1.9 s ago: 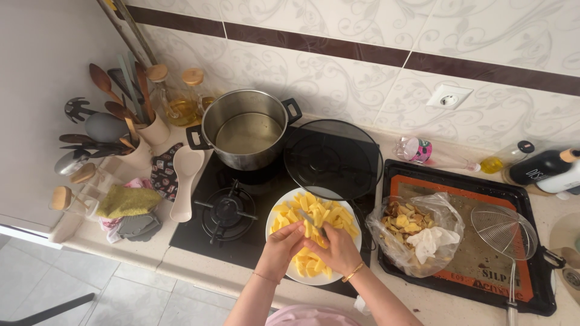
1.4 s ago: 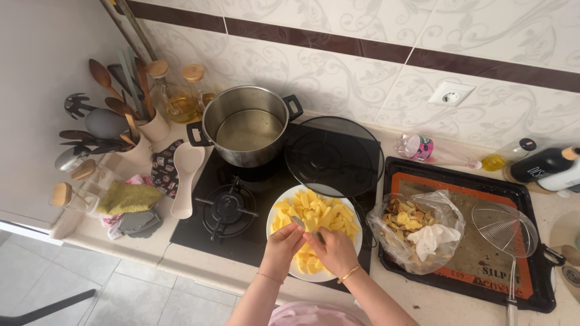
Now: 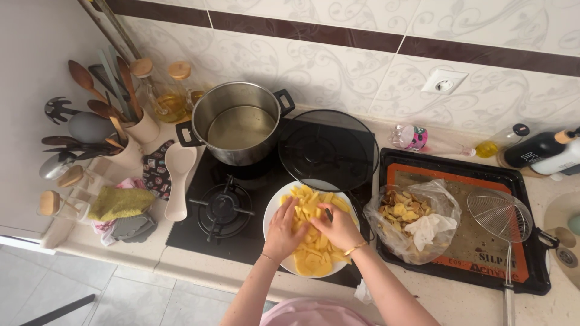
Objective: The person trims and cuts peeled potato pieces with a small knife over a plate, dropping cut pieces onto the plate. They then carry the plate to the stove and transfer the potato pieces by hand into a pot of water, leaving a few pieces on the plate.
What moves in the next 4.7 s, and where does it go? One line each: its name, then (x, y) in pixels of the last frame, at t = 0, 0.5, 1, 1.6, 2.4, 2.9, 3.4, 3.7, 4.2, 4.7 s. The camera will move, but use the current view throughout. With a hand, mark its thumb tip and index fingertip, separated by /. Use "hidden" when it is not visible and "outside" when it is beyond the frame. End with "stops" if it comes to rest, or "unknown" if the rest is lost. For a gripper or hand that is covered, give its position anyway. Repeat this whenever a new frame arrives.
small black-handled knife: (328, 214) (342, 210) (330, 215) (345, 210) (326, 209) (321, 217) (304, 222) (296, 222) (301, 217) (349, 218)
small round peeled potato chunk: hidden hidden hidden hidden hidden hidden hidden hidden (305, 225) (329, 215)
left hand: (306, 226)/(296, 199) (314, 247)/(298, 203) (309, 242)/(301, 206) (297, 226)/(294, 204) (293, 228)/(294, 208) (309, 235)/(307, 220) (292, 227)/(299, 216) (293, 229)/(296, 211) (285, 222)/(293, 211) (299, 216)/(302, 209)
right hand: (312, 220)/(319, 206) (341, 228)/(349, 218) (317, 238)/(328, 218) (336, 222)/(339, 214) (321, 224)/(325, 219) (314, 230)/(318, 221) (312, 233)/(310, 227) (306, 234)/(307, 221) (304, 237)/(303, 221) (326, 226)/(331, 209)

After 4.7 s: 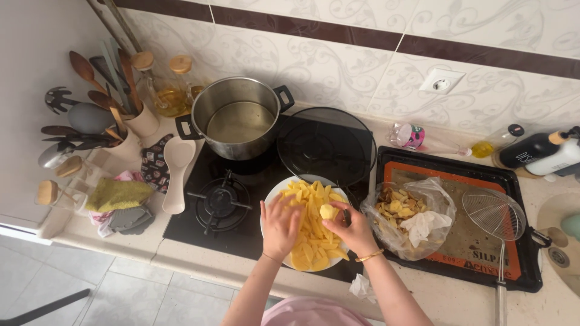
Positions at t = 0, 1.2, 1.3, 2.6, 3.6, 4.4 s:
small black-handled knife: (346, 216) (298, 226) (296, 226) (291, 232) (294, 229) (298, 219)
small round peeled potato chunk: (327, 212) (306, 220) (302, 220) (294, 226) (296, 226) (300, 228)
left hand: (297, 212)/(300, 205) (308, 225)/(308, 215) (307, 225)/(304, 215) (284, 230)/(292, 223) (288, 231)/(295, 230) (290, 228)/(299, 224)
right hand: (323, 223)/(329, 206) (303, 233)/(316, 231) (302, 234)/(312, 233) (292, 238)/(303, 240) (294, 239)/(309, 240) (294, 239)/(309, 229)

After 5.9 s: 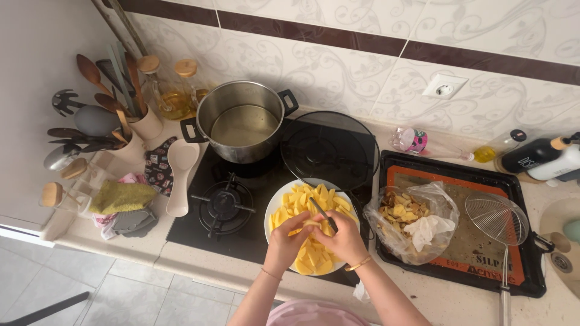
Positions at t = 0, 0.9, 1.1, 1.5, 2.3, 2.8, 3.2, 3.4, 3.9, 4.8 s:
small black-handled knife: (324, 215) (318, 218) (315, 219) (315, 218) (315, 229) (315, 220) (330, 226) (327, 219) (313, 267) (327, 272)
half-moon potato slice: hidden hidden hidden hidden (304, 282) (304, 282) (304, 282) (304, 282) (304, 282) (319, 270)
left hand: (311, 228)/(306, 214) (305, 226)/(311, 223) (306, 227)/(312, 224) (307, 227)/(312, 223) (308, 226)/(313, 221) (310, 227)/(315, 225) (301, 227)/(305, 214) (300, 239)/(303, 226) (295, 272)/(294, 264) (274, 276)/(276, 267)
right hand: (313, 229)/(317, 220) (314, 237)/(326, 233) (314, 237)/(322, 230) (310, 241)/(324, 230) (316, 234)/(320, 235) (314, 236)/(325, 233) (335, 217)/(335, 243) (323, 230)/(336, 238) (307, 281)/(314, 275) (318, 268)/(326, 263)

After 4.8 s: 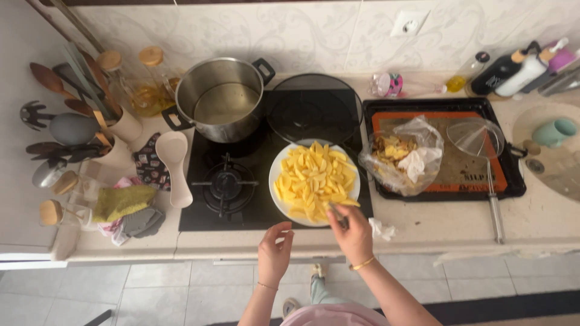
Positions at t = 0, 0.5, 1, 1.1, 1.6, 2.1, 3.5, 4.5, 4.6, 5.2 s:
small black-handled knife: (338, 215) (357, 134) (352, 141) (352, 140) (339, 139) (329, 147) (236, 94) (310, 143) (327, 150) (383, 197)
single potato wedge: hidden hidden hidden hidden hidden (332, 161) (241, 119) (236, 105) (236, 105) hidden
left hand: (290, 233)/(290, 225) (307, 165)/(305, 156) (332, 153)/(326, 145) (327, 156)/(325, 148) (324, 164)/(323, 143) (320, 172)/(313, 160) (235, 160)/(234, 155) (289, 161)/(287, 154) (306, 165)/(302, 158) (364, 184)/(362, 176)
right hand: (329, 213)/(336, 207) (356, 146)/(365, 141) (352, 151)/(351, 149) (353, 151)/(352, 147) (337, 152)/(337, 147) (329, 162)/(329, 151) (240, 98)/(239, 97) (315, 155)/(317, 143) (335, 160)/(333, 148) (391, 208)/(389, 197)

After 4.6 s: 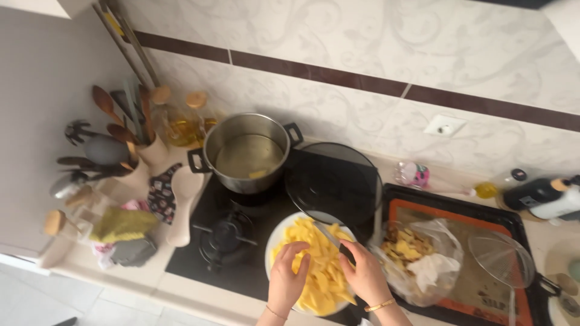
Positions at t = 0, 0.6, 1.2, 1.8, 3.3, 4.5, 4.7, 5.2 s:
small black-handled knife: (335, 242) (388, 308) (386, 314) hidden hidden hidden hidden hidden
round white plate: (314, 264) (314, 264) (314, 264) (317, 262) (233, 158) (222, 158) stops
pile of cut potato pieces: (315, 265) (315, 265) (315, 265) (316, 261) (238, 161) (227, 160) stops
left hand: (307, 257)/(305, 247) (366, 296)/(365, 286) (334, 285)/(333, 275) (279, 281)/(273, 271) (183, 155)/(195, 155) (178, 159)/(192, 158) stops
right hand: (340, 255)/(342, 241) (394, 325)/(394, 311) (391, 322)/(392, 315) (356, 277)/(348, 272) (240, 123)/(238, 119) (242, 178)/(235, 138) (246, 172)/(239, 144) (267, 157)/(256, 140)

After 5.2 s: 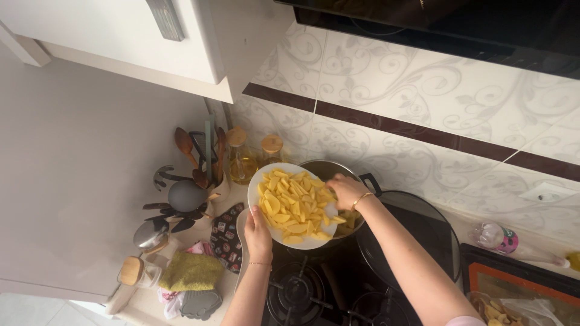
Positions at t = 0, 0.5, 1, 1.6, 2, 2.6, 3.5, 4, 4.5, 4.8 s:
round white plate: (293, 206) (293, 207) (294, 207) (276, 211) (280, 213) (300, 205) (285, 196) (281, 201) (298, 205) (290, 196)
pile of cut potato pieces: (294, 206) (292, 206) (294, 207) (277, 210) (281, 212) (298, 208) (280, 199) (274, 202) (287, 209) (280, 203)
left hand: (254, 208)/(263, 205) (254, 208)/(262, 204) (255, 209)/(264, 205) (233, 219)/(243, 213) (235, 221)/(245, 216) (260, 208)/(267, 204) (251, 206)/(260, 201) (240, 210)/(250, 204) (256, 211)/(267, 206) (251, 204)/(260, 199)
right hand: (339, 207)/(327, 186) (292, 213)/(284, 185) (318, 214)/(312, 198) (333, 202)/(331, 193) (320, 178)/(319, 173) (305, 197)/(301, 187) (308, 225)/(303, 208) (324, 182)/(322, 175) (291, 189)/(292, 183) (305, 208)/(303, 198)

